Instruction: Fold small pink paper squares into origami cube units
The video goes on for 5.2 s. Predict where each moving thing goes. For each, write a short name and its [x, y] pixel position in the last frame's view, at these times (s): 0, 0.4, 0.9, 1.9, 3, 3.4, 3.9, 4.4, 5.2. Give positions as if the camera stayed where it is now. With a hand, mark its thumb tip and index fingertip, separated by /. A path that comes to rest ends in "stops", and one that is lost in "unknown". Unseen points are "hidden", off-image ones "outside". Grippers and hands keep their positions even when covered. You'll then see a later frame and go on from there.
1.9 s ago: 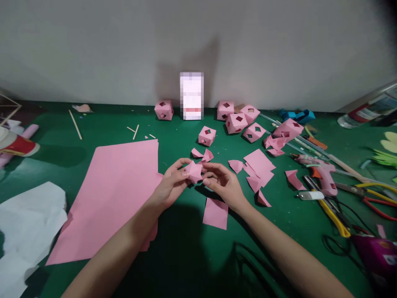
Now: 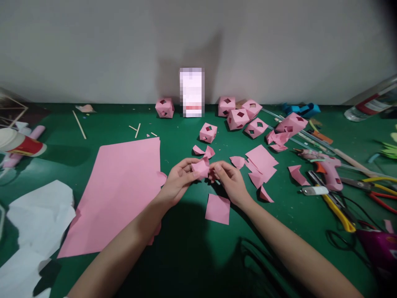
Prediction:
left hand: [202, 173]/[200, 162] [202, 171]/[196, 161] [204, 175]/[200, 163] [205, 176]/[201, 162] [206, 176]/[198, 157] stops
right hand: [214, 166]/[210, 172] [212, 171]/[208, 166] [209, 171]/[208, 172] [206, 175]/[207, 178] [210, 173]/[207, 166] [209, 172]/[208, 164] [207, 172]/[207, 172] [207, 175]/[208, 178] [210, 171]/[210, 170]

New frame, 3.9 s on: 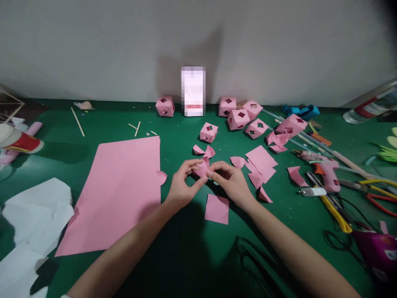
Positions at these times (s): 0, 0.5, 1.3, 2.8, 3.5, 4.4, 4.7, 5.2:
left hand: [207, 178]/[203, 162] [207, 179]/[200, 159] [208, 179]/[200, 154] [212, 181]/[205, 173] [208, 177]/[203, 168] [209, 180]/[199, 169] [204, 171]/[199, 164] [201, 167]/[203, 172]
right hand: [208, 173]/[208, 172] [208, 175]/[208, 178] [211, 171]/[211, 170] [211, 172]/[211, 168] [211, 174]/[208, 166] [211, 171]/[210, 173] [212, 167]/[210, 174] [212, 175]/[213, 179]

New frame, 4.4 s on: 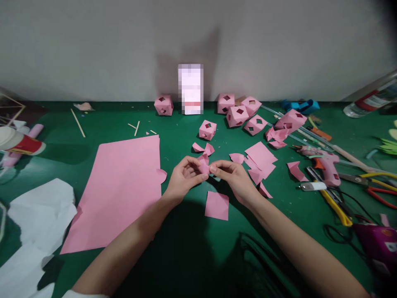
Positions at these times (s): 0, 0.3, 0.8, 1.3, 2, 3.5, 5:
folded pink paper unit: [204, 167] [203, 167] [204, 170] [204, 175] [206, 176] [212, 168] [221, 149]
left hand: [208, 177]/[199, 166] [203, 168]/[199, 162] [200, 164]/[202, 169] [203, 170]/[201, 176] [205, 173]/[204, 179] [213, 178]/[211, 174] [201, 167]/[198, 152]
right hand: [210, 167]/[210, 170] [211, 163]/[209, 171] [211, 171]/[213, 176] [208, 175]/[212, 182] [211, 176]/[211, 181] [216, 168]/[220, 175] [231, 150]/[225, 158]

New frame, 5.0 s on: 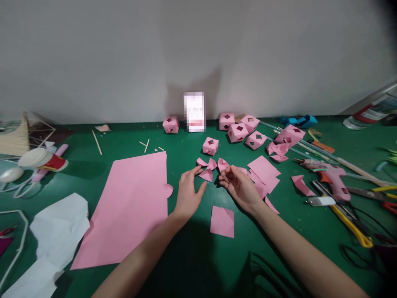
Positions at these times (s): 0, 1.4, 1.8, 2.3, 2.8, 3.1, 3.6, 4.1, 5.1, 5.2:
folded pink paper unit: [206, 175] [203, 180] [201, 181] [203, 181] [206, 186] [208, 187] [208, 189] [202, 185] [205, 187] [206, 186]
folded pink paper unit: [212, 164] [213, 173] [215, 177] [210, 186] [214, 184] [215, 184] [213, 188] [207, 187] [210, 188] [210, 187]
left hand: [205, 182]/[202, 167] [202, 181]/[197, 183] [202, 179]/[205, 176] [204, 179]/[207, 178] [207, 188]/[215, 178] [211, 194]/[216, 179] [206, 189]/[213, 183] [202, 187]/[208, 181] [207, 188]/[213, 186] [208, 188]/[213, 186]
right hand: [232, 165]/[227, 172] [217, 179]/[215, 167] [220, 177]/[215, 176] [215, 187]/[214, 178] [217, 182]/[219, 180] [219, 183]/[218, 180] [214, 189]/[214, 188] [209, 196]/[207, 186] [213, 191]/[211, 191] [213, 191]/[211, 190]

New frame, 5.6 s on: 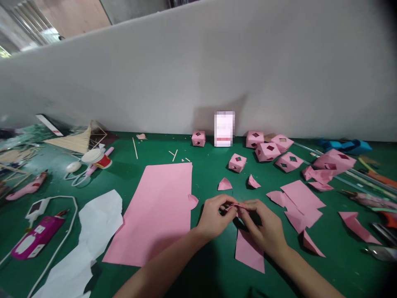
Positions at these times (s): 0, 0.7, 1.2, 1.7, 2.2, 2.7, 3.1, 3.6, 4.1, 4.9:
right hand: [242, 210]/[239, 208] [241, 210]/[237, 205] [240, 209]/[239, 207] [244, 204]/[239, 206] [239, 208]/[240, 208] [237, 205]/[241, 211] [237, 206]/[238, 211] [237, 205]/[240, 216] [248, 198]/[242, 204] [241, 206]/[238, 206]

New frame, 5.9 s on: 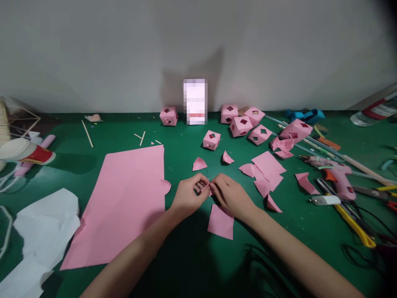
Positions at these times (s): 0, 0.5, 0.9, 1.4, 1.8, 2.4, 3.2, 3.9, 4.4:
folded pink paper unit: [207, 187] [207, 187] [208, 186] [209, 185] [207, 176] [191, 154] [188, 155] [187, 159] [183, 161]
folded pink paper unit: [210, 189] [211, 189] [212, 186] [212, 185] [211, 175] [195, 155] [191, 156] [192, 161] [189, 162]
left hand: [210, 186]/[210, 187] [210, 186]/[210, 185] [211, 188]/[212, 180] [210, 182]/[206, 192] [210, 178]/[208, 171] [190, 155]/[196, 161] [184, 155]/[191, 161] [189, 158]/[192, 166] [189, 157]/[190, 159]
right hand: [213, 185]/[212, 191] [212, 188]/[215, 193] [213, 183]/[215, 189] [212, 184]/[216, 191] [210, 175]/[214, 186] [193, 156]/[199, 168] [193, 155]/[197, 165] [195, 156]/[194, 161] [193, 157]/[191, 162]

